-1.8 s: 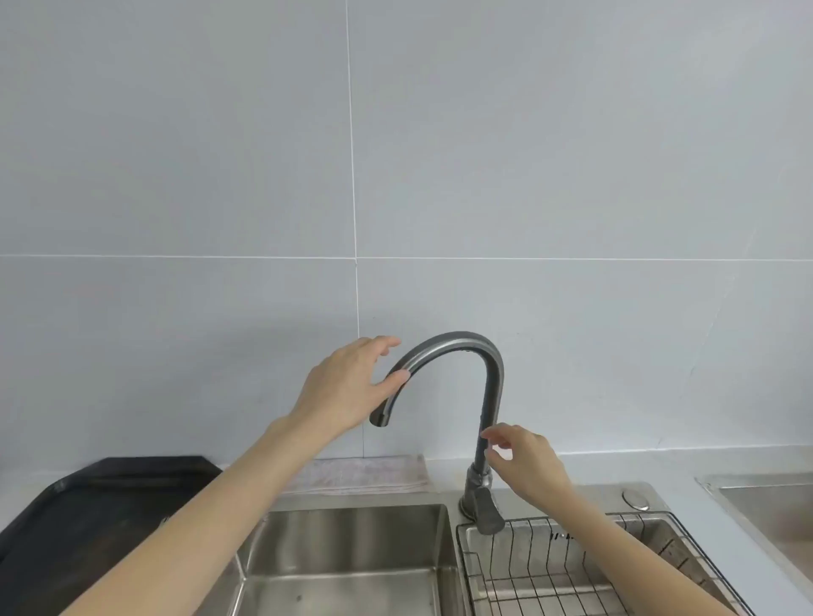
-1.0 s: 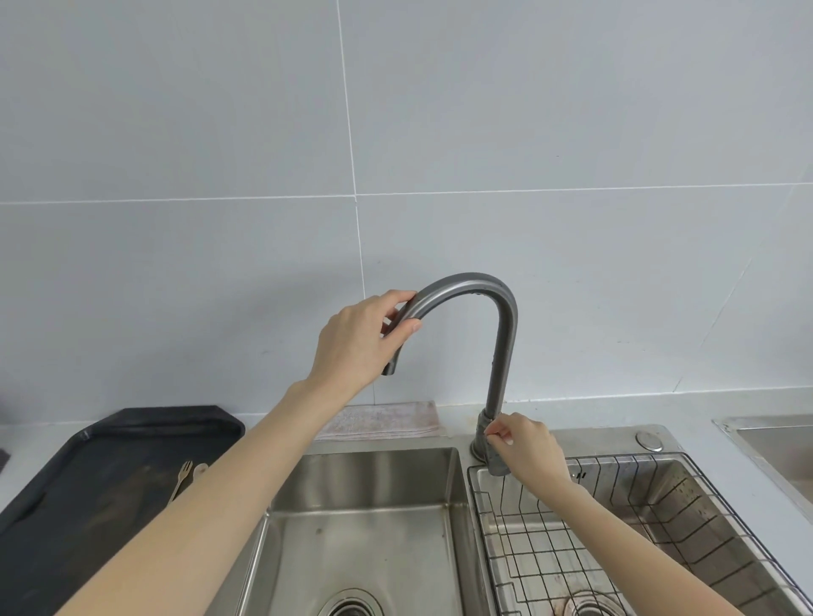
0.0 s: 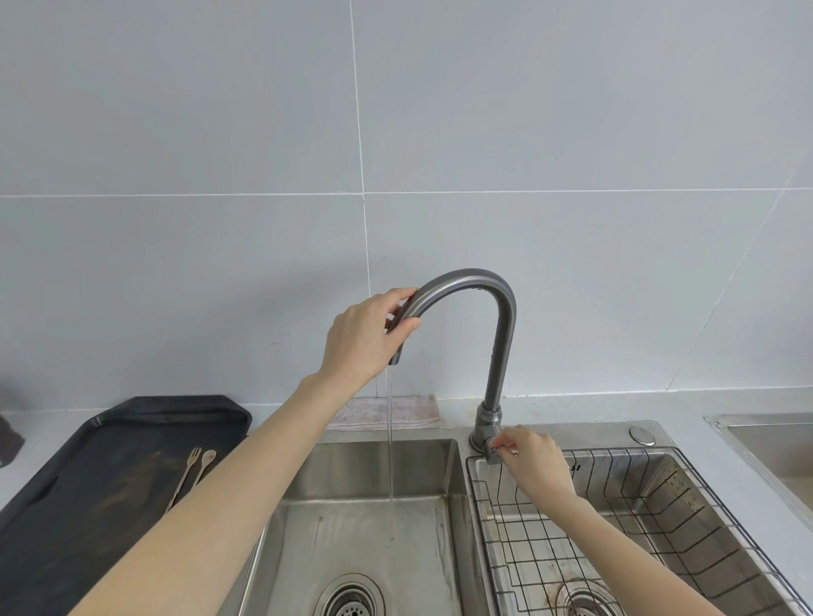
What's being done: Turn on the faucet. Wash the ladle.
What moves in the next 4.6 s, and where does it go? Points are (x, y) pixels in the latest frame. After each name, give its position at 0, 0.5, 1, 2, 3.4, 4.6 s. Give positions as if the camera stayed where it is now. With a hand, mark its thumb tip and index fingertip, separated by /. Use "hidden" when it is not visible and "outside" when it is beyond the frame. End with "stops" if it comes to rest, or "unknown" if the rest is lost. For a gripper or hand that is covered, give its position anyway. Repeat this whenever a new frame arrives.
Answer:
twisted metal bar spoon with fork end: (201, 471) (201, 471) (193, 498) (177, 551) (323, 497) (373, 481)
left hand: (417, 312)/(417, 286) (381, 340)/(388, 309) (250, 433)/(262, 403) (151, 565)/(148, 558) (296, 535)/(287, 535) (351, 530)/(348, 534)
right hand: (503, 443)/(491, 442) (489, 444)/(476, 433) (352, 484)/(359, 462) (170, 549)/(160, 566) (324, 465)/(321, 456) (389, 395)/(388, 388)

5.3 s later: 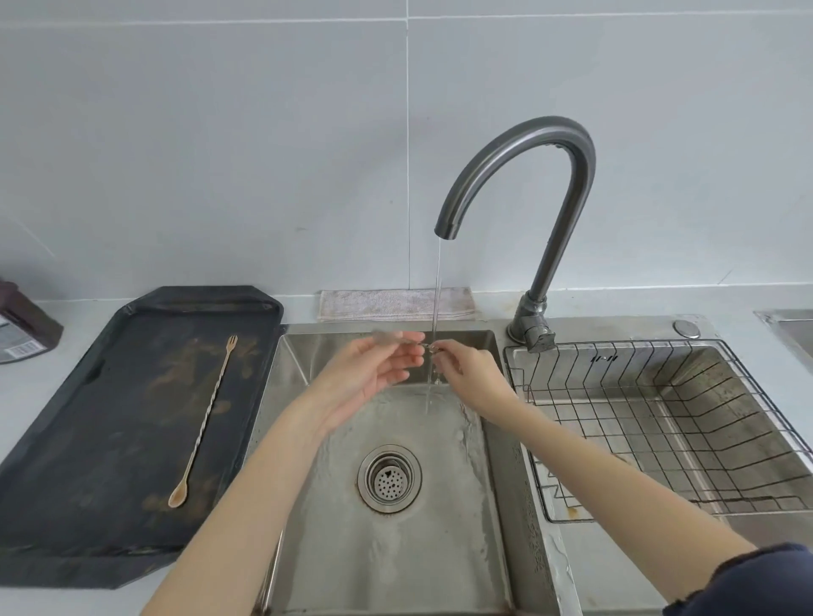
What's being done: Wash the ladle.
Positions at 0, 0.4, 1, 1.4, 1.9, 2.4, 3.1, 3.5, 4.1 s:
twisted metal bar spoon with fork end: (426, 347) (439, 356) (446, 358) (448, 357) (447, 354) (434, 324) (434, 297) (391, 302) (380, 378)
left hand: (406, 336)/(427, 336) (440, 297)/(452, 305) (444, 266)/(454, 282) (450, 281)/(461, 287) (447, 288)/(455, 295) (429, 290)/(438, 290) (425, 250)/(435, 254) (335, 249)/(350, 250) (334, 359)/(342, 353)
right hand: (444, 354)/(430, 351) (438, 387)/(443, 401) (443, 393)/(445, 403) (447, 389)/(449, 400) (445, 386)/(449, 393) (430, 331)/(425, 330) (435, 302)/(431, 305) (462, 355)/(455, 358) (431, 394)/(426, 397)

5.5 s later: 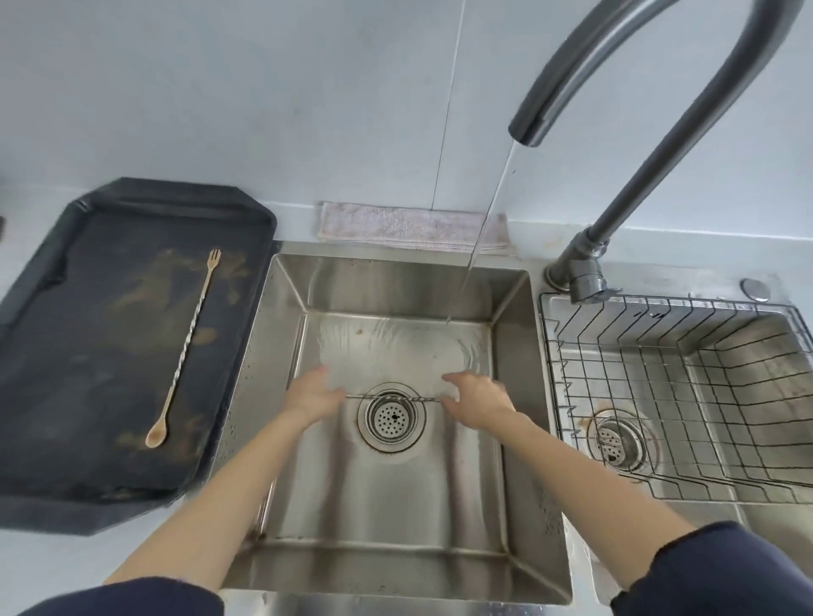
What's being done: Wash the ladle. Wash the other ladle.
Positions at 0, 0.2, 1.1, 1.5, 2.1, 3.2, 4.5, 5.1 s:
twisted metal bar spoon with fork end: (185, 348) (185, 348) (77, 387) (88, 368) (109, 383) (457, 359) (497, 327) (518, 332)
left hand: (339, 391)/(327, 369) (333, 384)/(325, 356) (169, 382)/(157, 383) (169, 385)/(166, 385) (211, 384)/(216, 384) (419, 386)/(427, 395) (492, 262)/(490, 265) (497, 236)/(501, 237)
right hand: (443, 393)/(444, 373) (427, 390)/(426, 367) (208, 366)/(210, 363) (191, 374)/(201, 374) (221, 345)/(233, 331) (465, 261)/(458, 253) (463, 372)/(458, 376) (464, 384)/(466, 394)

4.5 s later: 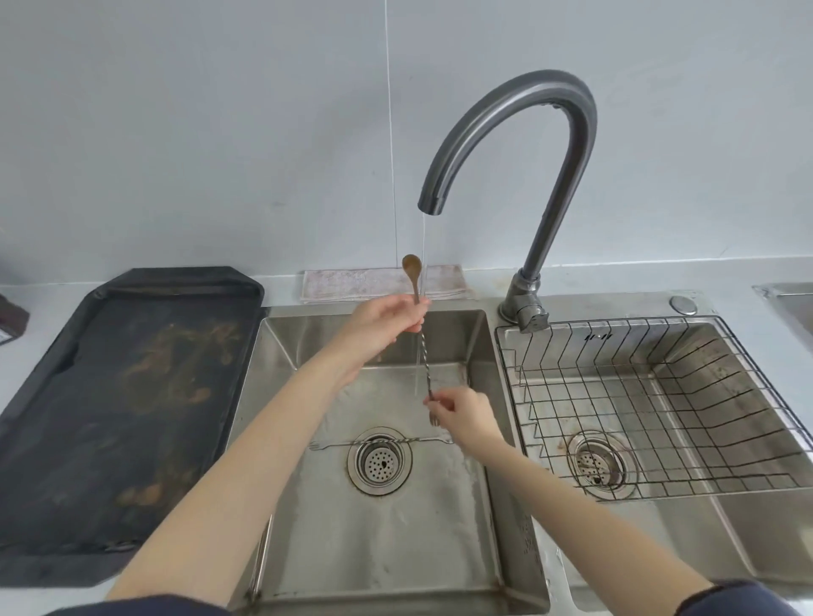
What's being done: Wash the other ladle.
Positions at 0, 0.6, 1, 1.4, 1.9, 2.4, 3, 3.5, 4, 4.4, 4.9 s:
twisted metal bar spoon with fork end: (423, 345) (430, 349) (426, 335) (425, 330) (398, 280) (365, 276) (374, 365) (386, 443) (387, 452) stops
left hand: (429, 300)/(433, 303) (433, 280)/(437, 280) (431, 270)/(442, 273) (428, 275)/(439, 280) (353, 256)/(374, 262) (299, 278)/(306, 279) (314, 343)/(312, 344) (339, 418)/(340, 415) (340, 429)/(350, 426) (338, 406)/(342, 403) (373, 288)/(372, 268)
right hand: (431, 401)/(428, 406) (432, 412)/(436, 422) (430, 398)/(437, 409) (437, 386)/(435, 394) (428, 287)/(420, 288) (435, 266)/(430, 267) (437, 381)/(434, 385) (440, 448)/(439, 452) (442, 455)/(438, 458) (443, 438)/(434, 430) (481, 360)/(469, 349)

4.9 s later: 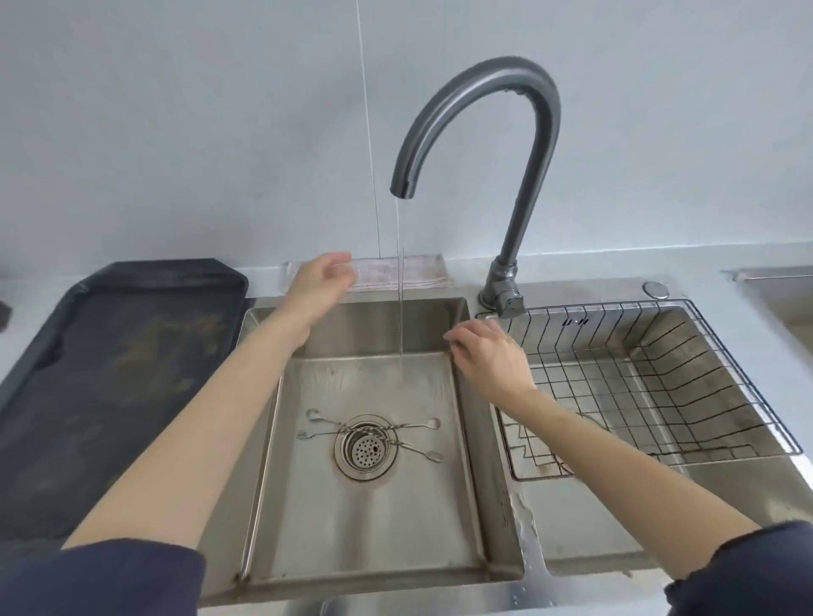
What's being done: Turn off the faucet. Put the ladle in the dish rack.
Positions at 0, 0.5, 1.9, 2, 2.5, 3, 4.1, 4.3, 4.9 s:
twisted metal bar spoon with fork end: (373, 436) (373, 436) (373, 436) (373, 436) (373, 436) (373, 436) (370, 426) (366, 417) (431, 394)
left hand: (352, 274)/(351, 256) (423, 155)/(424, 130) (414, 158)/(415, 136) (410, 164)/(412, 130) (358, 303)/(343, 257) (345, 386)/(345, 363) (343, 413)/(344, 417) (338, 401)/(340, 404) (401, 382)/(402, 377)
right hand: (458, 344)/(447, 334) (513, 297)/(501, 293) (507, 275)/(500, 273) (499, 279)/(495, 270) (426, 339)/(423, 307) (408, 401)/(405, 389) (403, 421)/(404, 420) (408, 408)/(404, 406) (491, 381)/(480, 378)

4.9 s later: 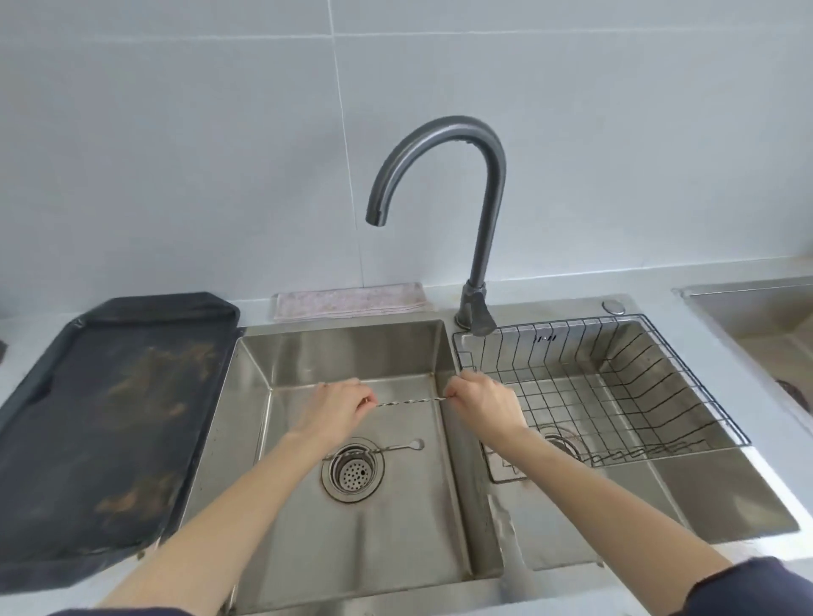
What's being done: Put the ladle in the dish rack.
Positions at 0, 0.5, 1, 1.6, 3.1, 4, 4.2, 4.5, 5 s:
twisted metal bar spoon with fork end: (409, 401) (554, 388) (572, 384) (554, 396) (562, 403) stops
left hand: (381, 391)/(383, 389) (519, 386)/(517, 383) (539, 377)/(538, 380) (528, 390)/(527, 394) (393, 414)/(392, 382) (316, 452)/(316, 424) (317, 457)/(319, 430) (314, 464)/(319, 445) (308, 452)/(316, 448)
right hand: (464, 387)/(455, 386) (601, 372)/(589, 372) (612, 368)/(600, 370) (592, 384)/(581, 386) (459, 407)/(446, 383) (392, 438)/(382, 424) (394, 441)/(385, 432) (394, 442)/(388, 438) (395, 446)/(388, 442)

